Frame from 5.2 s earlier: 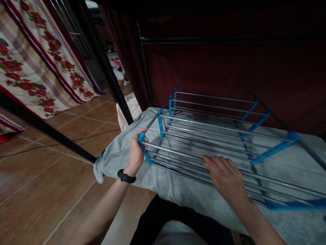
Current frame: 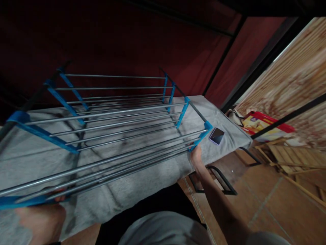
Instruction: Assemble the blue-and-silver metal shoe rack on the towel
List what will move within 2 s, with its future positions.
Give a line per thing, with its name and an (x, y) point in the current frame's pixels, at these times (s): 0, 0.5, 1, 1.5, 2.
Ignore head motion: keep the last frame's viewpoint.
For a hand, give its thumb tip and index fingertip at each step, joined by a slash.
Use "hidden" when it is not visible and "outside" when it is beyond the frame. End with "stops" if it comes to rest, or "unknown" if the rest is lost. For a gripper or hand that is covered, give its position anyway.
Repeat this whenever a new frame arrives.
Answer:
blue-and-silver metal shoe rack: (125, 129) (124, 129) (131, 121) (134, 119) (131, 124)
right hand: (198, 141)/(193, 145) (193, 152)/(192, 149) (190, 153)/(189, 149) stops

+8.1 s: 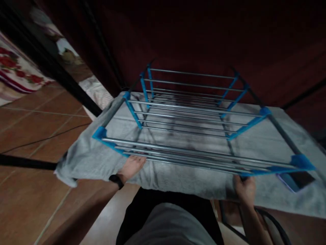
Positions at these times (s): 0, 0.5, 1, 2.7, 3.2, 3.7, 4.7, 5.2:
blue-and-silver metal shoe rack: (188, 126) (188, 128) (188, 126) (177, 118) (179, 120) (184, 121) (191, 126) (191, 127)

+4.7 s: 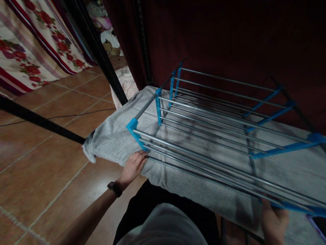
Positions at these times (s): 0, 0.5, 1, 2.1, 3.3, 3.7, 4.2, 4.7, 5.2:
silver metal rod: (201, 178) (201, 177) (196, 175) (194, 176) (193, 178) stops
left hand: (146, 160)/(148, 154) (149, 160)/(152, 158) (149, 153)/(148, 152) (146, 151)/(142, 142) (143, 152)/(142, 152) (144, 150)/(144, 149) stops
right hand: (261, 196)/(263, 193) (261, 195)/(264, 192) (231, 197)/(236, 190) (236, 202)/(221, 196) (231, 208)/(222, 198) (232, 207)/(218, 198) (234, 208)/(218, 197) unknown

